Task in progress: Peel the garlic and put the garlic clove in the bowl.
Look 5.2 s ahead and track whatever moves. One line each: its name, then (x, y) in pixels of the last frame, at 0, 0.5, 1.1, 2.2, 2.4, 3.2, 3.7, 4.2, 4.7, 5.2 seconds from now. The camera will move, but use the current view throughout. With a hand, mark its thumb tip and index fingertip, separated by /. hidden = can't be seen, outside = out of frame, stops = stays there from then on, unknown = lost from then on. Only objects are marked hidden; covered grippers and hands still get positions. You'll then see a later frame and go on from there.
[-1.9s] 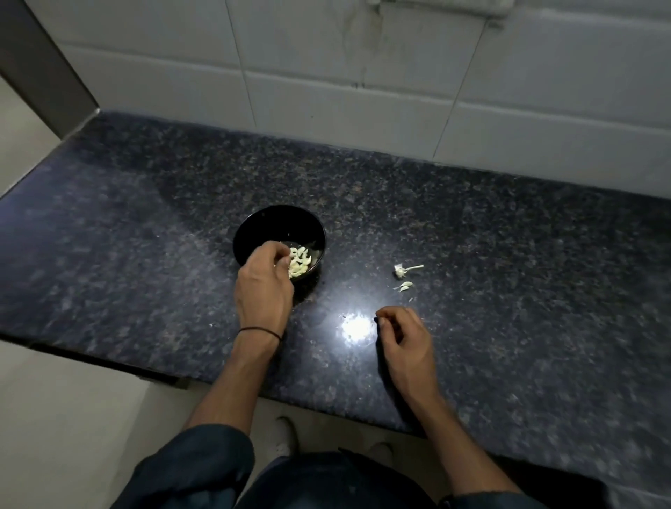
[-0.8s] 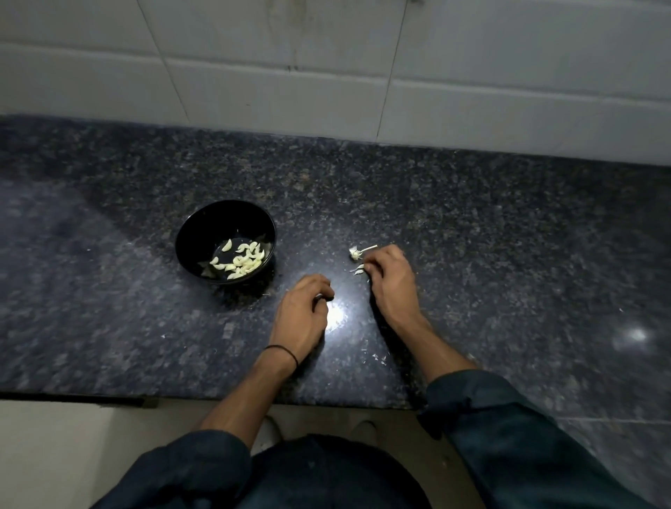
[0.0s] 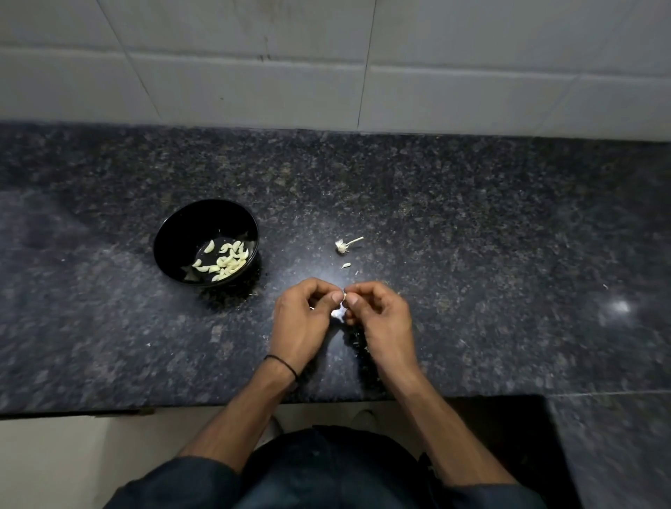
left hand: (338, 295)/(341, 298) (336, 293)/(339, 306) (337, 298)/(340, 313) (333, 324)/(338, 317) (333, 307)/(333, 315) (335, 305)/(350, 299) (341, 296)/(347, 302) (340, 297)/(347, 302) (333, 291)/(338, 297) (334, 289)/(339, 294)
right hand: (350, 297)/(348, 297) (350, 293)/(349, 304) (351, 292)/(351, 306) (350, 296)/(350, 305) (351, 299)/(345, 311) (359, 293)/(353, 295) (355, 288)/(350, 298) (358, 283)/(355, 295) (355, 289)/(346, 296) (353, 287)/(348, 290)

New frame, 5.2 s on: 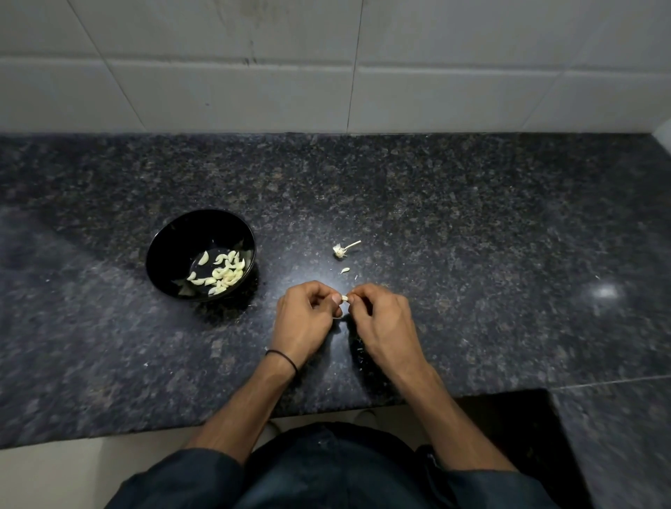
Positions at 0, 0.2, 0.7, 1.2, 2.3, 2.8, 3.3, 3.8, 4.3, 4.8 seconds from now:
larger garlic clove: (344, 298) (346, 296) (352, 296) (356, 300) (358, 297) (317, 277) (315, 288) stops
bits of garlic skin: hidden hidden hidden hidden hidden (343, 326) (343, 326) (354, 340) hidden hidden
left hand: (336, 296)/(341, 301) (336, 296)/(341, 300) (342, 299)/(347, 301) (350, 298)/(355, 304) (354, 299)/(359, 299) (311, 277)/(311, 283) (301, 296)/(303, 292) (300, 337)/(302, 332) (299, 343)/(303, 333) (299, 353)/(305, 336)
right hand: (355, 294)/(350, 296) (357, 292)/(351, 297) (369, 294)/(364, 306) (368, 292)/(363, 297) (363, 290)/(365, 304) (374, 279)/(363, 273) (360, 316)/(355, 309) (352, 321)/(340, 317) (331, 342)/(326, 325) (355, 356)/(343, 350)

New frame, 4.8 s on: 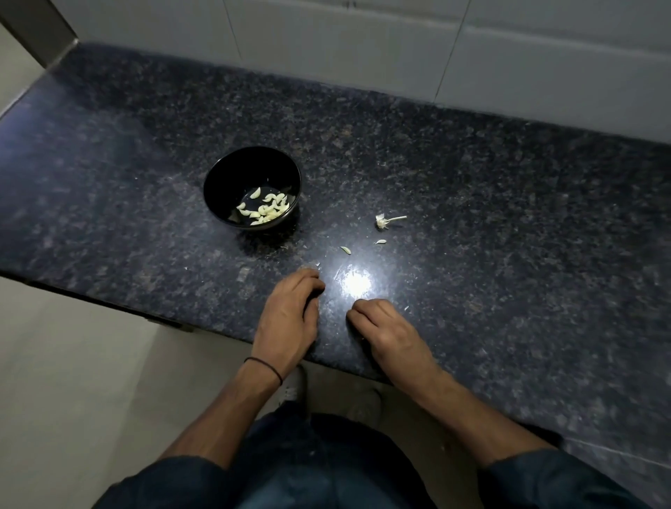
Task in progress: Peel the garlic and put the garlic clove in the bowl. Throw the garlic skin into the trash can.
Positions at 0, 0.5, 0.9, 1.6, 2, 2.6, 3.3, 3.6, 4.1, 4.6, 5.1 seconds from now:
bits of garlic skin: hidden hidden (331, 302) outside outside outside hidden hidden hidden hidden hidden
left hand: (310, 303)/(321, 290) (314, 294)/(322, 290) (325, 290)/(333, 290) outside outside outside outside outside outside (330, 283)/(347, 286) (346, 257)/(351, 245)
right hand: (361, 324)/(352, 315) (355, 312)/(350, 302) (389, 313)/(400, 299) outside outside outside outside outside outside (391, 299)/(382, 295) (384, 266)/(378, 266)

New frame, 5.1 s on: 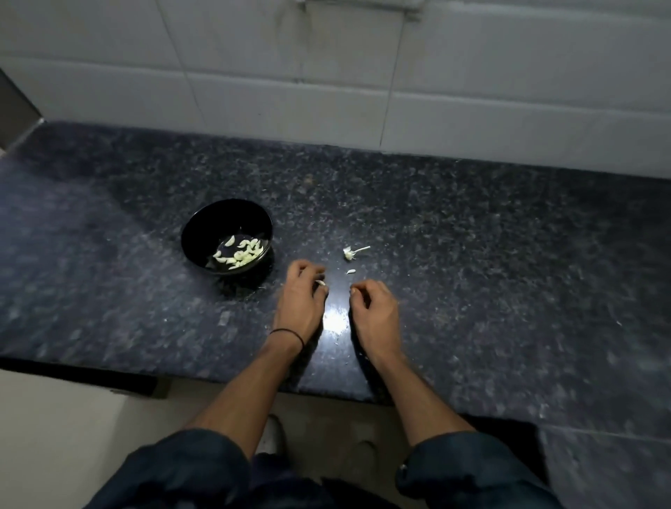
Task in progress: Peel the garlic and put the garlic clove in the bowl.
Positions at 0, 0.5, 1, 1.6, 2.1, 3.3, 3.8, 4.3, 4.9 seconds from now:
small garlic clove: (351, 272) (351, 272) (351, 272) (347, 275) (336, 289) (343, 291) stops
left hand: (321, 288)/(324, 277) (316, 280)/(318, 285) (234, 243)/(240, 234) (314, 292)/(320, 284) (331, 284)/(332, 288) (338, 282)/(334, 296) (338, 280)/(333, 295) (339, 283)/(337, 296) (337, 284)/(337, 299)
right hand: (356, 292)/(351, 293) (354, 295)/(349, 297) (353, 295)/(347, 296) (354, 274)/(348, 275) (346, 286)/(339, 290) (352, 282)/(351, 304) (352, 282)/(350, 302) (353, 286)/(353, 304) (352, 288)/(349, 298)

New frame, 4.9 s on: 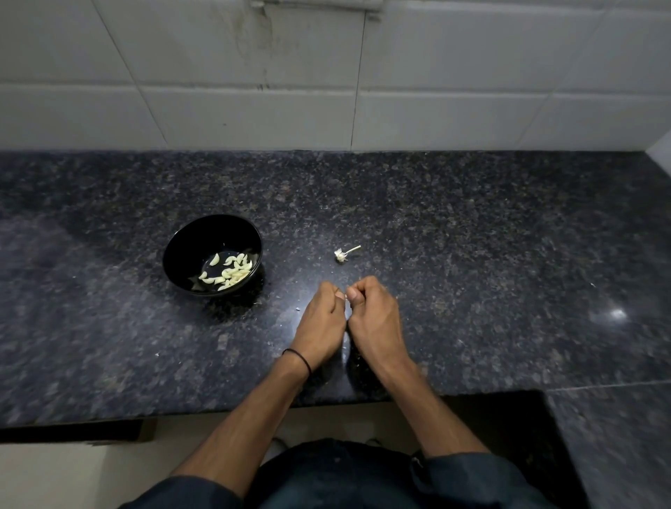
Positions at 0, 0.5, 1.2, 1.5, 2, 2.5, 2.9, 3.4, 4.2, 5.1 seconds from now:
left hand: (339, 288)/(341, 303) (338, 289)/(341, 297) (352, 302)/(350, 302) (353, 292)/(354, 293) (348, 286)/(351, 292) (342, 286)/(346, 295) (343, 287)/(346, 290) (340, 287)/(343, 293) (349, 291)/(354, 293) (346, 290)/(349, 298)
right hand: (354, 289)/(353, 299) (350, 294)/(346, 295) (363, 291)/(355, 293) (363, 293)/(356, 290) (360, 290)/(357, 281) (358, 285)/(351, 289) (352, 294)/(345, 293) (354, 285)/(350, 289) (357, 291)/(354, 295) (363, 286)/(360, 303)

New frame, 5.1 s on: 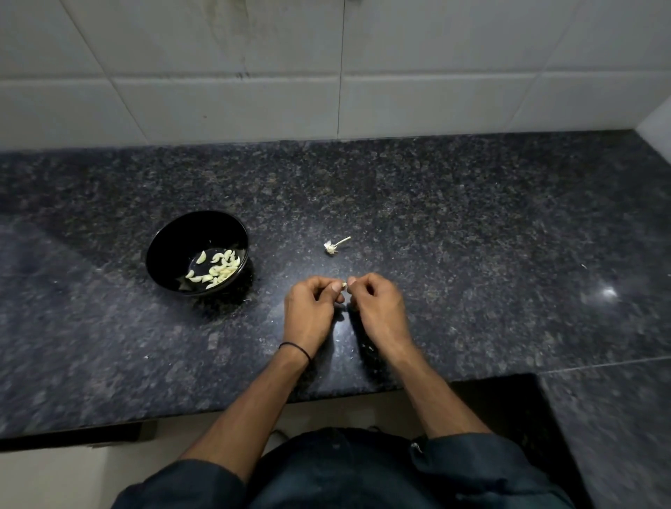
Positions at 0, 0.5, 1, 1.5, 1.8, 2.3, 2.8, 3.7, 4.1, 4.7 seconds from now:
small garlic clove: (345, 284) (342, 288) (343, 286) (350, 288) (351, 290) (331, 283) (323, 278) stops
left hand: (336, 283)/(340, 291) (335, 288)/(338, 301) (336, 285)/(340, 298) (343, 298)/(343, 292) (345, 291)/(346, 292) (326, 282)/(327, 286) (316, 281)/(320, 277) (277, 322)/(281, 314) (268, 331)/(275, 321) (265, 333)/(274, 323)
right hand: (353, 278)/(351, 295) (347, 287)/(346, 291) (349, 280)/(347, 294) (356, 284)/(349, 293) (357, 284)/(350, 294) (367, 291)/(356, 287) (345, 315)/(342, 310) (367, 299)/(352, 282) (323, 338)/(324, 336) (297, 306)/(289, 307)

